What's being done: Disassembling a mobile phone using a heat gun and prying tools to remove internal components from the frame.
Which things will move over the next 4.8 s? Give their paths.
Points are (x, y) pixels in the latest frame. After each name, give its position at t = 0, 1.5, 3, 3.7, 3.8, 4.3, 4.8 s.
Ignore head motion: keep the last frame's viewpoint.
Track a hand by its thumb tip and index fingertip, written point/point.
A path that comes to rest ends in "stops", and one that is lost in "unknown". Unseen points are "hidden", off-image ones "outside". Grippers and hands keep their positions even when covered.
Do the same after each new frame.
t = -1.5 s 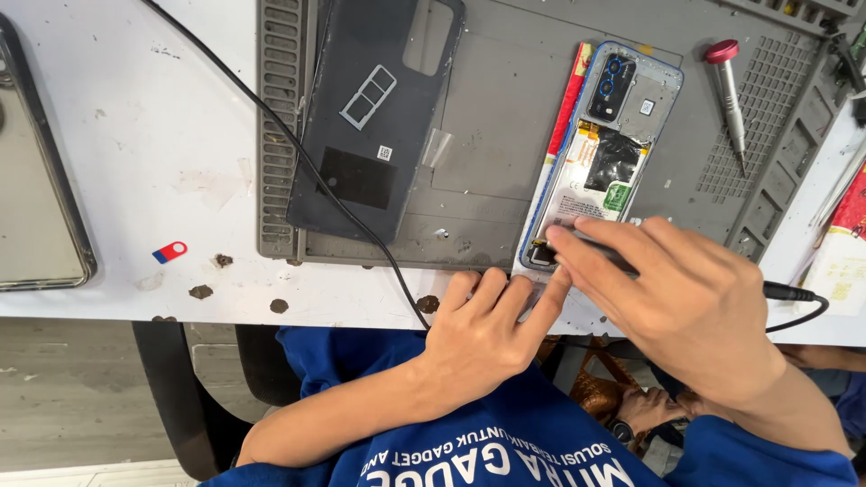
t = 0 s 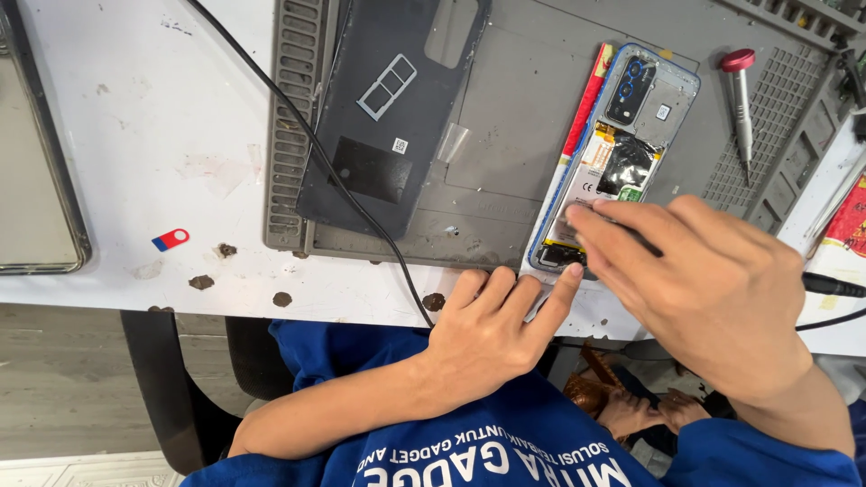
black corded pen-shaped tool: (677, 253) (682, 265) (688, 285) (687, 301) (687, 300) (722, 361) (699, 300)
left hand: (536, 281)/(574, 265) (534, 283)/(576, 270) (547, 286)/(527, 292) (577, 239)/(565, 174) (573, 234)/(556, 178) (673, 218)/(708, 213) outside
right hand: (586, 225)/(582, 213) (588, 234)/(588, 226) (605, 273)/(606, 260) (606, 277)/(616, 275) (609, 279)/(613, 275) (678, 326)/(685, 315) (700, 264)/(711, 249)

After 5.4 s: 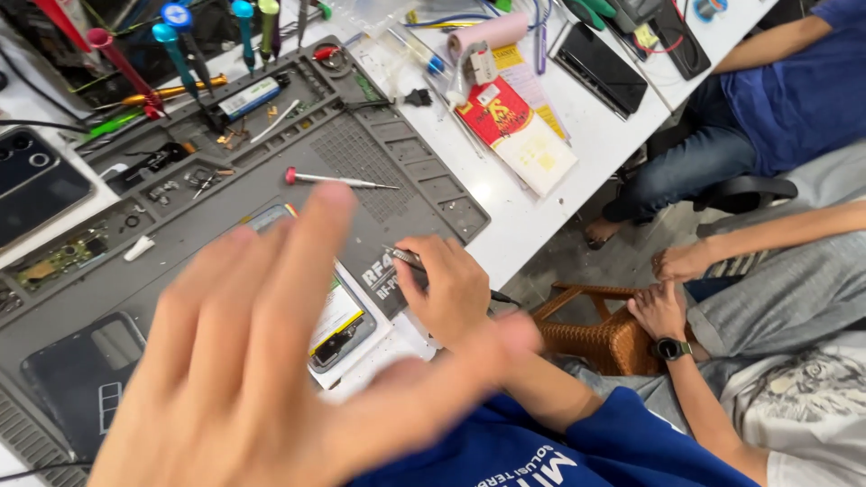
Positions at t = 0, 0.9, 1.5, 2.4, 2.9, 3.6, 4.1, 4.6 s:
black corded pen-shaped tool: (436, 277) (439, 297) (429, 301) (418, 308) (409, 297) (381, 315) stops
left hand: (524, 324)/(504, 281) (440, 372)/(438, 299) (352, 305)/(357, 314) (318, 306)/(311, 293) (316, 319)/(297, 306) (303, 322)/(279, 315) stops
right hand: (401, 259)/(401, 247) (398, 282)/(397, 275) (380, 291)/(382, 293) (369, 345)/(368, 337) (355, 330)/(358, 327) (326, 345)/(330, 347) stops

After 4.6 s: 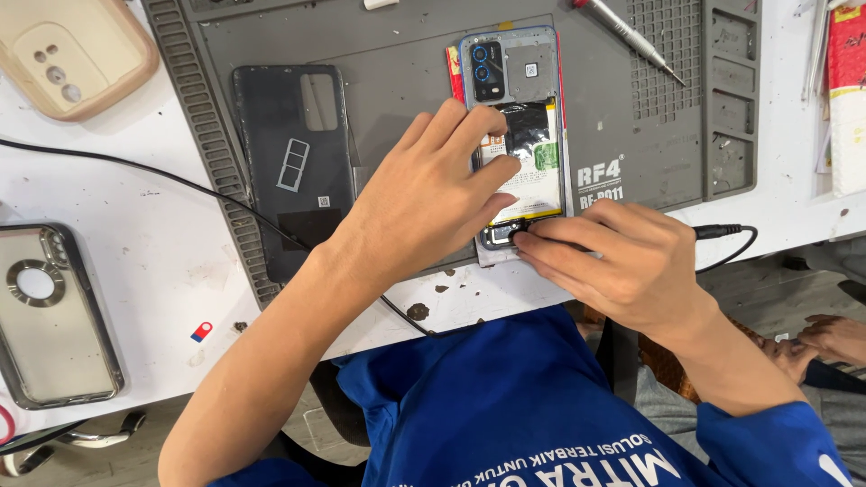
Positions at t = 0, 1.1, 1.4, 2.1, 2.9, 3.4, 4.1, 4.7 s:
black corded pen-shaped tool: (609, 239) (612, 237) (611, 236) (621, 233) (624, 234) (624, 232) (620, 232) (631, 234)
left hand: (504, 190)/(494, 174) (506, 193)/(493, 172) (519, 219)/(494, 178) stops
right hand: (522, 231)/(524, 236) (531, 228)/(528, 235) (528, 225)/(529, 235) (539, 224)/(538, 232) (546, 225)/(543, 234) (544, 225)/(543, 233) (541, 224)/(539, 234) (549, 225)/(550, 233)

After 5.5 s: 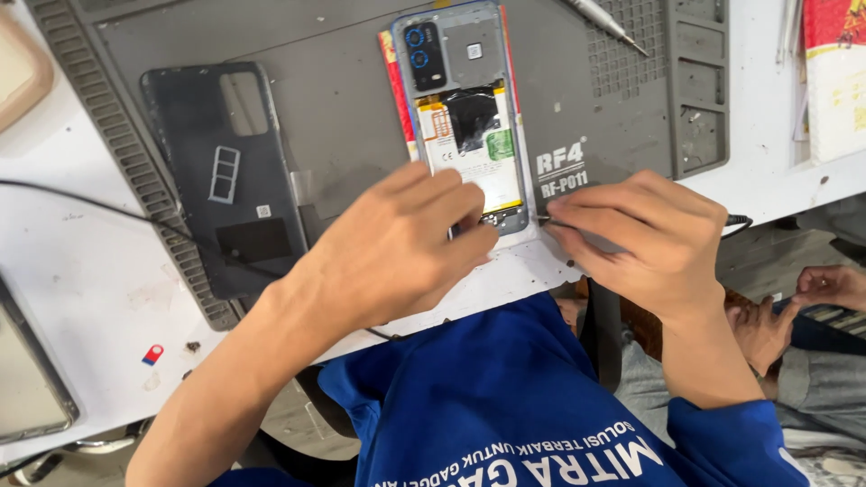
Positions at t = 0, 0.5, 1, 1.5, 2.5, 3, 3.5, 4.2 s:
black corded pen-shaped tool: (625, 222) (606, 219) (604, 223) (604, 223) (609, 211) stops
left hand: (482, 221)/(452, 247) (469, 216)/(466, 242) (444, 213)/(454, 244) (432, 223)/(441, 262) (465, 228)/(469, 249) (463, 238)/(447, 245) (461, 230)/(454, 235) (437, 238)/(491, 216)
right hand: (550, 207)/(556, 214) (523, 210)/(529, 228) (521, 215)/(523, 225) (520, 215)/(524, 225) (521, 216)/(530, 222) (526, 211)/(531, 228) (534, 204)/(527, 219) (532, 211)/(526, 217)

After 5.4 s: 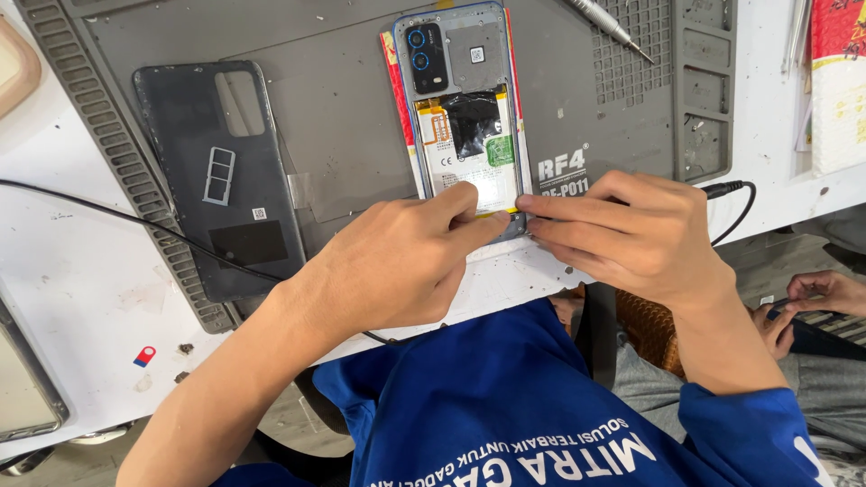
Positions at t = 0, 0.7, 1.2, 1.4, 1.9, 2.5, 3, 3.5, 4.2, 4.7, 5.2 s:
opened blue smartphone with exposed battery: (463, 124) (463, 124) (463, 124) (463, 124) (463, 124) (463, 124) (463, 124) (463, 124) (463, 124) (463, 124) (475, 144)
black corded pen-shaped tool: (616, 208) (615, 206) (617, 206) (618, 206) (618, 205) (621, 209) (624, 206) (630, 282) (583, 312) (663, 294) (716, 277)
left hand: (439, 242)/(488, 229) (445, 241)/(495, 224) (446, 242)/(497, 225) (445, 242)/(495, 225) (446, 241)/(495, 225) (447, 240)/(495, 225) (451, 238)/(498, 225) (535, 316)/(564, 278) (490, 324)/(492, 332) (435, 241)/(591, 178) (487, 269)/(532, 164)
right hand: (536, 217)/(538, 225) (542, 211)/(541, 226) (544, 209)/(544, 224) (540, 209)/(542, 220) (545, 207)/(546, 227) (540, 206)/(543, 216) (545, 214)/(545, 230) (560, 285)/(570, 284) (527, 313)/(552, 325) (613, 271)/(625, 259) (664, 254)/(678, 241)

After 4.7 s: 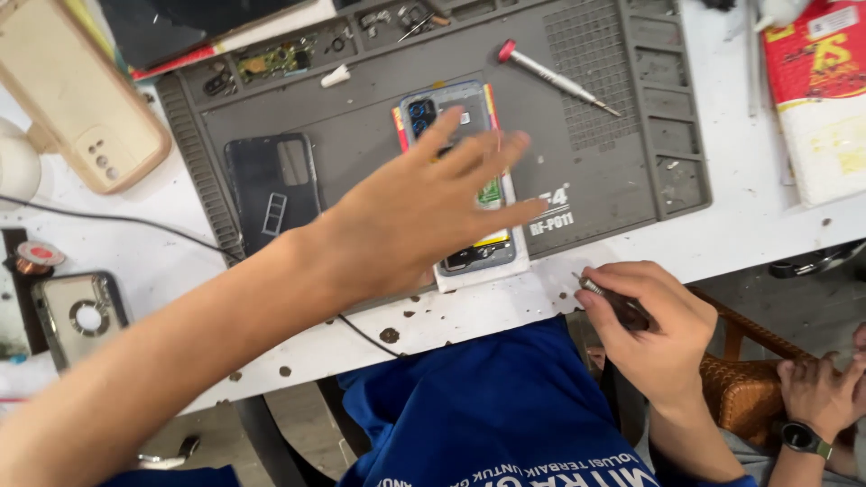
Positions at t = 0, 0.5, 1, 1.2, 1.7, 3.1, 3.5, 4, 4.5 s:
opened blue smartphone with exposed battery: (457, 176) (459, 184) (444, 195) (446, 201) (446, 241) (414, 223) (405, 219) stops
black corded pen-shaped tool: (625, 307) (679, 293) (656, 295) (683, 301) (663, 274) (521, 216) (510, 211) (522, 208) (516, 211)
red and white tissue pack: (460, 187) (460, 187) (449, 195) (448, 195) (437, 243) (426, 233) stops
left hand: (428, 263)/(546, 206) (476, 290)/(508, 198) (435, 244)/(513, 190) (435, 248)/(466, 202) (483, 257)/(444, 219) (435, 274)/(399, 229) (428, 268)/(397, 230) stops
right hand: (580, 288)/(590, 276) (630, 274)/(642, 262) (609, 275)/(622, 263) (631, 275)/(638, 265) (607, 235)/(610, 227) (482, 196)/(471, 184) (465, 182)/(454, 175) (476, 173)/(467, 165) (472, 180)/(462, 172)

